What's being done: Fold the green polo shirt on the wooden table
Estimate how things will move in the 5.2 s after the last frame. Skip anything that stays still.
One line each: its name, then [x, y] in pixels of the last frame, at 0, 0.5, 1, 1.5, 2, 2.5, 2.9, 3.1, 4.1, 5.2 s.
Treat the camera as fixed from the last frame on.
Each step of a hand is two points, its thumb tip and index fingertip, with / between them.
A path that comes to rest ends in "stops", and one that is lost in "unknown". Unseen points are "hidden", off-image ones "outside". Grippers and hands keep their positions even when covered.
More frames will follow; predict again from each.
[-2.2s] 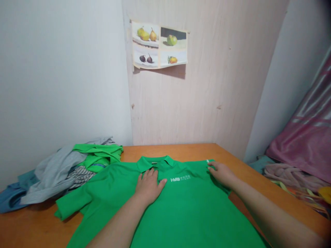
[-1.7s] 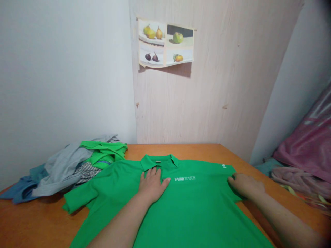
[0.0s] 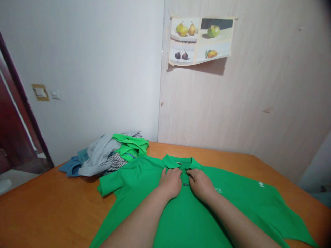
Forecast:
right hand: [191, 178]/[186, 173] [191, 174]/[190, 163] [191, 171]/[187, 169] [187, 168]/[185, 167] [188, 167]/[186, 168] [185, 168]/[183, 169] [185, 173]/[182, 173] [184, 173]/[181, 172] [187, 173]/[181, 171] [216, 163]/[215, 161]

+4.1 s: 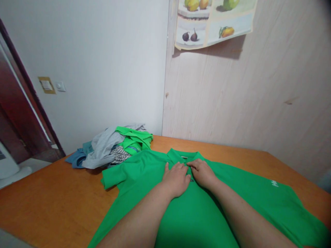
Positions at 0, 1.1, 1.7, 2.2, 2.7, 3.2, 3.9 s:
green polo shirt: [191, 203] [192, 200] [193, 197] stops
left hand: [190, 176]/[189, 169] [190, 177]/[188, 169] [190, 177]/[188, 169] [191, 177]/[188, 169] [191, 177]/[188, 169] [191, 177]/[189, 168] [182, 173]/[182, 170]
right hand: [192, 168]/[186, 166] [224, 159]/[223, 157] [220, 163]/[217, 163] [220, 159]/[220, 161] [192, 161]/[191, 157] [191, 165]/[190, 167] [189, 168]/[184, 162]

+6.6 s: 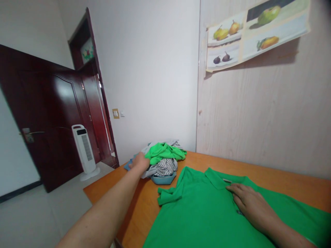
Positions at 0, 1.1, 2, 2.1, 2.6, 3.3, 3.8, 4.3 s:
green polo shirt: [228, 217] [228, 217] [229, 223] [229, 224] [229, 228] [231, 234] [230, 234] [229, 228]
left hand: [150, 155]/[147, 152] [148, 172]/[151, 162] [155, 164]/[155, 164] [155, 163]/[156, 163] [178, 185]/[177, 187] [157, 201]/[163, 201] [165, 191]/[163, 193] [194, 185]/[188, 180]

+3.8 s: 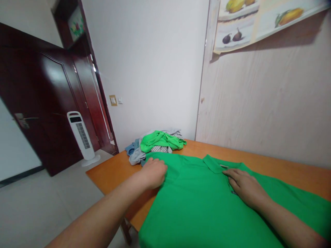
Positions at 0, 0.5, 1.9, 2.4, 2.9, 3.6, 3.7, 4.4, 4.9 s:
left hand: [165, 174]/[163, 177] [192, 170]/[186, 165] [201, 162]/[203, 163] [202, 164]/[204, 166] [196, 160]/[196, 163] [202, 164]/[204, 167] [204, 165]/[207, 168] [197, 158]/[199, 156] [202, 159]/[202, 162]
right hand: [229, 179]/[223, 173] [229, 178]/[222, 173] [230, 177]/[225, 170] [230, 179]/[222, 174] [231, 181]/[219, 170] [230, 180]/[218, 172] [230, 180]/[219, 172] [228, 177]/[224, 165] [228, 178]/[224, 165]

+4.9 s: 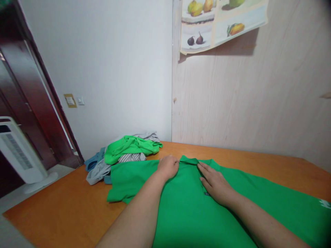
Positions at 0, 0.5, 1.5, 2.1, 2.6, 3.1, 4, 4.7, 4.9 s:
green polo shirt: [202, 209] [202, 209] [204, 212] [206, 213] [208, 216] [208, 216] [208, 215] [206, 213] [206, 212]
left hand: [178, 163]/[178, 165] [183, 166]/[180, 164] [191, 167]/[193, 168] [199, 180]/[198, 175] [201, 184]/[198, 174] [203, 188]/[197, 173] [187, 174]/[191, 171] [192, 168]/[192, 171] [194, 171]/[193, 174]
right hand: [202, 178]/[197, 165] [202, 179]/[197, 166] [209, 172]/[202, 162] [207, 176]/[201, 170] [206, 176]/[201, 173] [208, 171]/[205, 170] [204, 178]/[199, 177] stops

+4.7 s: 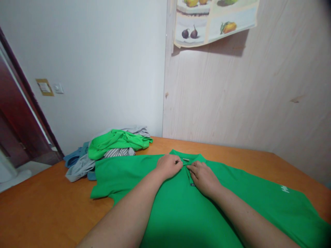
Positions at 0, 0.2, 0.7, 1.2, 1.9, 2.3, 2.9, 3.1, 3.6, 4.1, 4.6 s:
left hand: [181, 163]/[180, 165] [182, 166]/[181, 168] [189, 177]/[187, 171] [190, 178]/[190, 170] [191, 177]/[191, 170] [189, 175]/[191, 170] [190, 180]/[191, 167] [190, 182]/[191, 166] [190, 185]/[190, 166] [191, 180]/[194, 165] [190, 180]/[193, 169]
right hand: [190, 172]/[186, 169] [191, 172]/[186, 168] [197, 166]/[193, 164] [199, 167]/[199, 163] [198, 166]/[199, 159] [190, 175]/[192, 161] [188, 177]/[194, 160] [188, 175]/[195, 160] [193, 171]/[191, 172] [191, 174]/[186, 170] [203, 165]/[196, 163]

